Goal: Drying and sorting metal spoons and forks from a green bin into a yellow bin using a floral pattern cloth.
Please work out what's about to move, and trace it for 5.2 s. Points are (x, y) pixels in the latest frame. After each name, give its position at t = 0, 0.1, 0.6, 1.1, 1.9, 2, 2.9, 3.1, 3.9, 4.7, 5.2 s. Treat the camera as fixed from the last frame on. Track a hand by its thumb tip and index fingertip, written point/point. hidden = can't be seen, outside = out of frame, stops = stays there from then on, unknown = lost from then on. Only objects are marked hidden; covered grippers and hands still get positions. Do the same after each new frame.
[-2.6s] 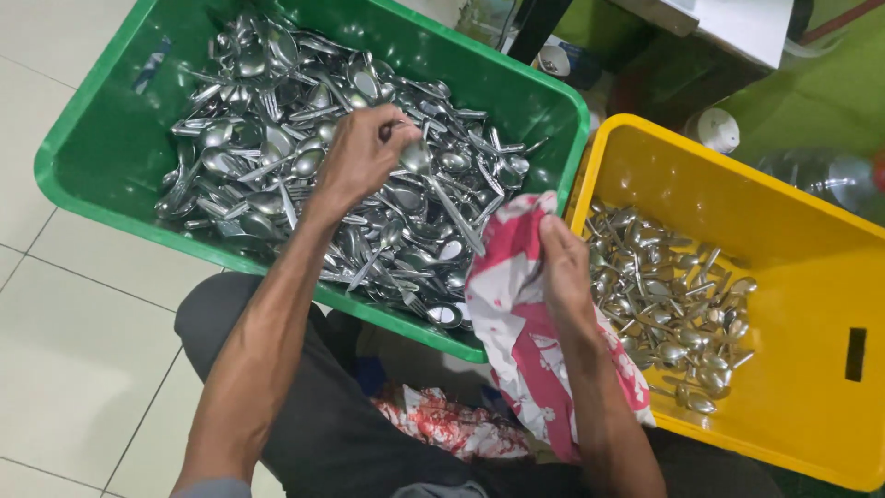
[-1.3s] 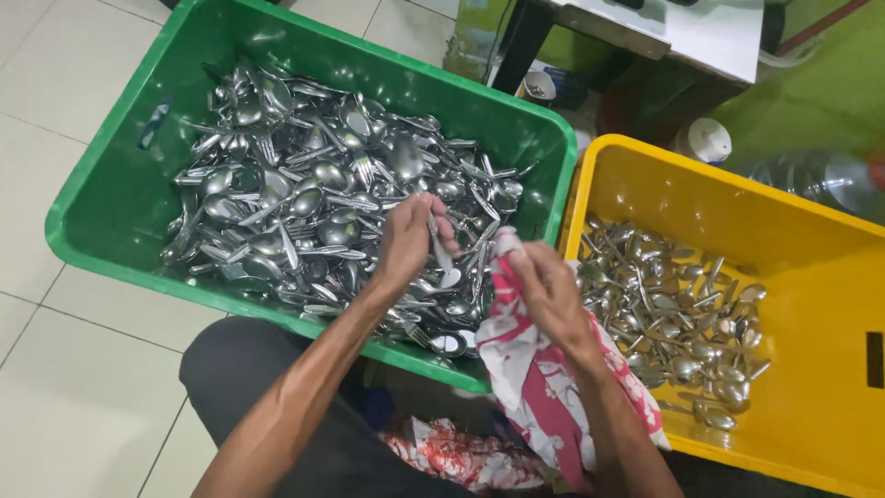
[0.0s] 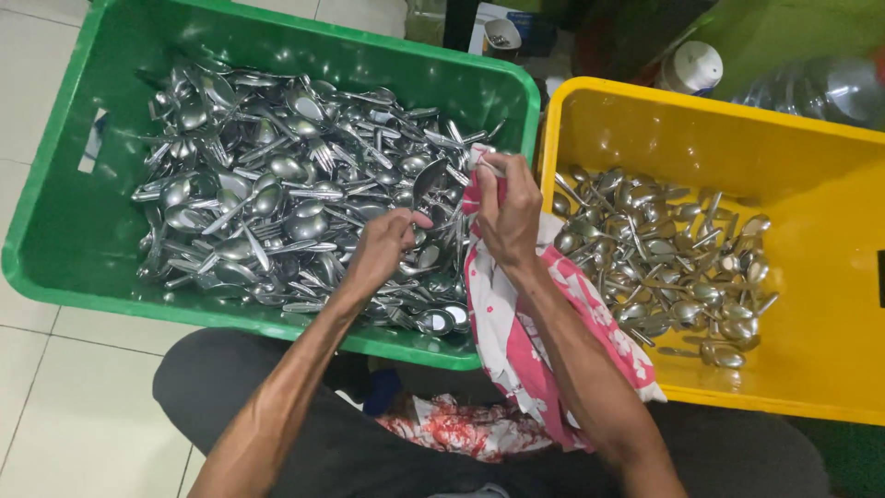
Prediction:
pink and white floral cloth: (532, 325) (530, 329) (545, 322) (534, 329) (547, 329) (536, 327) (547, 331) (557, 328) (535, 313) (542, 324) (549, 322)
metal spoon: (420, 198) (424, 200) (434, 203) (441, 224) (428, 209) (425, 206) (414, 217) (395, 215) (350, 186) (424, 199) (414, 148)
left hand: (404, 219)/(427, 227) (411, 220)/(430, 223) (423, 232)/(431, 245) (429, 235)/(437, 245) (416, 223)/(429, 238) (417, 221)/(430, 230) (407, 182)/(435, 193) (374, 176)/(398, 174) (331, 152)/(344, 155) (402, 221)/(404, 222) (419, 188)/(431, 172)
right hand: (481, 167)/(479, 162) (471, 175)/(467, 165) (436, 203)/(429, 199) (469, 174)/(463, 177) (445, 189)/(449, 192) (459, 176)/(456, 179) (403, 234)/(420, 259) (397, 251)/(390, 226) (389, 236)/(395, 260) (458, 181)/(461, 185) (427, 247)/(421, 218)

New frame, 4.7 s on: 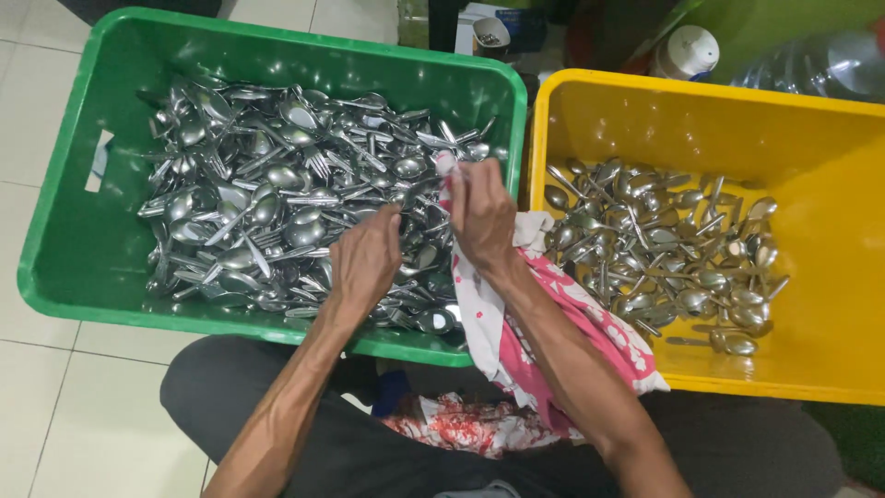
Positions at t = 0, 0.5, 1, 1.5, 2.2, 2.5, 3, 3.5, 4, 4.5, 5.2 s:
pink and white floral cloth: (539, 315) (551, 314) (549, 302) (558, 295) (537, 310) (522, 314) (514, 324) (534, 327) (531, 331) (524, 329) (531, 320)
metal spoon: (419, 198) (404, 148) (729, 192) hidden hidden hidden hidden hidden hidden hidden hidden
metal spoon: hidden hidden hidden hidden (397, 196) (393, 200) (387, 205) (418, 190) (396, 195) (416, 197) (422, 210)
left hand: (396, 220)/(400, 222) (407, 186)/(420, 170) (385, 173)/(382, 171) (385, 176)/(384, 167) (391, 195)/(388, 201) (387, 192)/(389, 199) (365, 173)/(360, 186) (425, 238)/(427, 246) (412, 203)/(432, 207) (399, 214)/(422, 223) (401, 226)/(420, 237)
right hand: (449, 177)/(452, 181) (425, 245)/(418, 217) (438, 191)/(447, 206) (443, 191)/(446, 200) (425, 204)/(421, 224) (405, 224)/(401, 234) (406, 229)/(413, 250) (435, 213)/(437, 228) (412, 223)/(417, 236) (447, 191)/(439, 175) (466, 172)/(463, 169)

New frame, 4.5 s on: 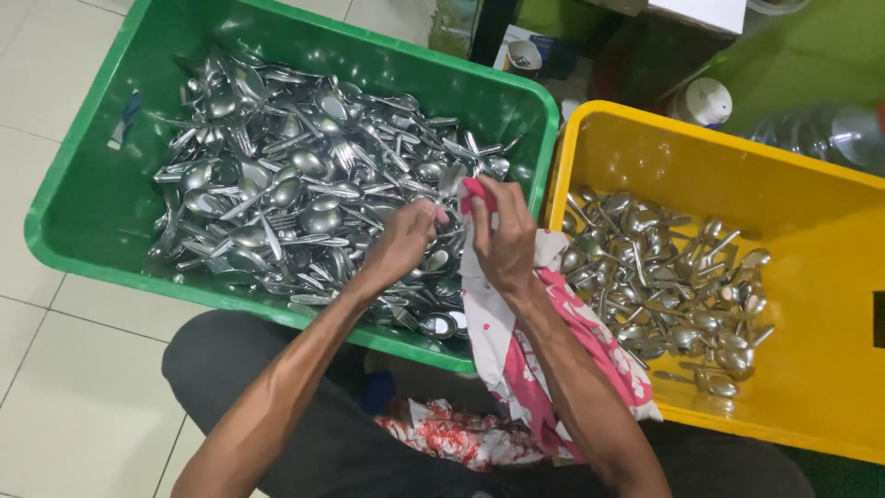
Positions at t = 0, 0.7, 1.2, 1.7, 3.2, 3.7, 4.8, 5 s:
pink and white floral cloth: (536, 339) (542, 331) (536, 337) (546, 329) (552, 337) (551, 335) (555, 324) (560, 333)
metal spoon: (444, 198) (446, 211) (450, 219) (447, 208) (426, 219) (409, 219) (549, 179) (668, 272)
left hand: (426, 211)/(445, 224) (426, 224)/(442, 236) (436, 226)/(445, 240) (433, 223)/(443, 235) (419, 206)/(421, 228) (398, 181)/(409, 189) (517, 216)/(529, 199) (459, 188)/(462, 177)
right hand: (478, 195)/(472, 179) (497, 179)/(494, 177) (460, 189)/(453, 178) (475, 180)/(469, 170) (429, 228)/(433, 227) (425, 236)/(424, 240) (440, 228)/(452, 197) (442, 230)/(450, 208)

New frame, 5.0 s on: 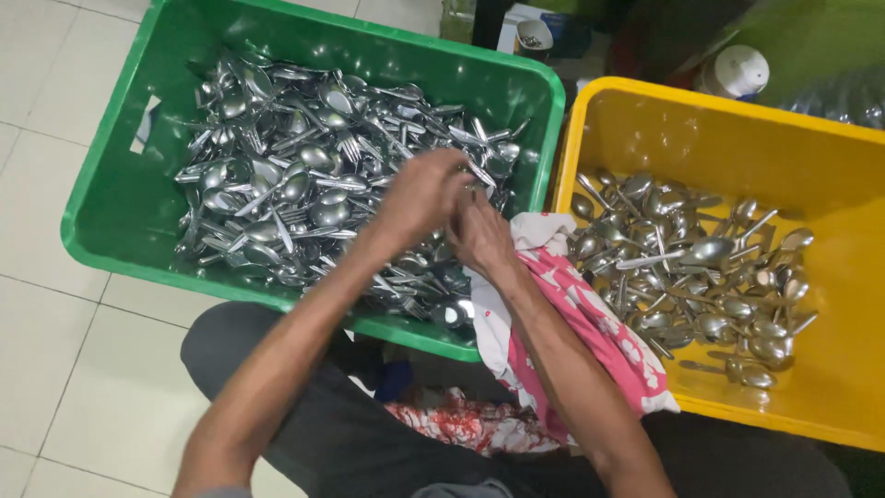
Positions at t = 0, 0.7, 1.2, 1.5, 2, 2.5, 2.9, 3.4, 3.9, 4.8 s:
pink and white floral cloth: (570, 321) (570, 309) (567, 310) (564, 308) (555, 315) (540, 316) (538, 308) (546, 316) (544, 312) (546, 300)
metal spoon: (325, 162) (335, 139) (368, 189) (410, 185) (439, 197) (437, 200) (433, 183) (428, 206) (437, 203) (462, 166)
left hand: (461, 175)/(464, 163) (339, 137)/(337, 130) (367, 218)/(361, 195) (392, 221)/(381, 224) (422, 212)/(435, 224) (422, 213)/(434, 228) (409, 209)/(426, 217) (420, 215)/(431, 229) (419, 219)/(428, 231) (449, 211)/(454, 220)
right hand: (446, 218)/(454, 195) (449, 216)/(453, 207) (448, 223)/(446, 215) (454, 180)/(453, 188) (457, 175)/(458, 173) (472, 164)/(474, 165) (509, 143)/(504, 142) (456, 173)/(452, 155) (466, 162)/(461, 161) (473, 177)/(477, 174)

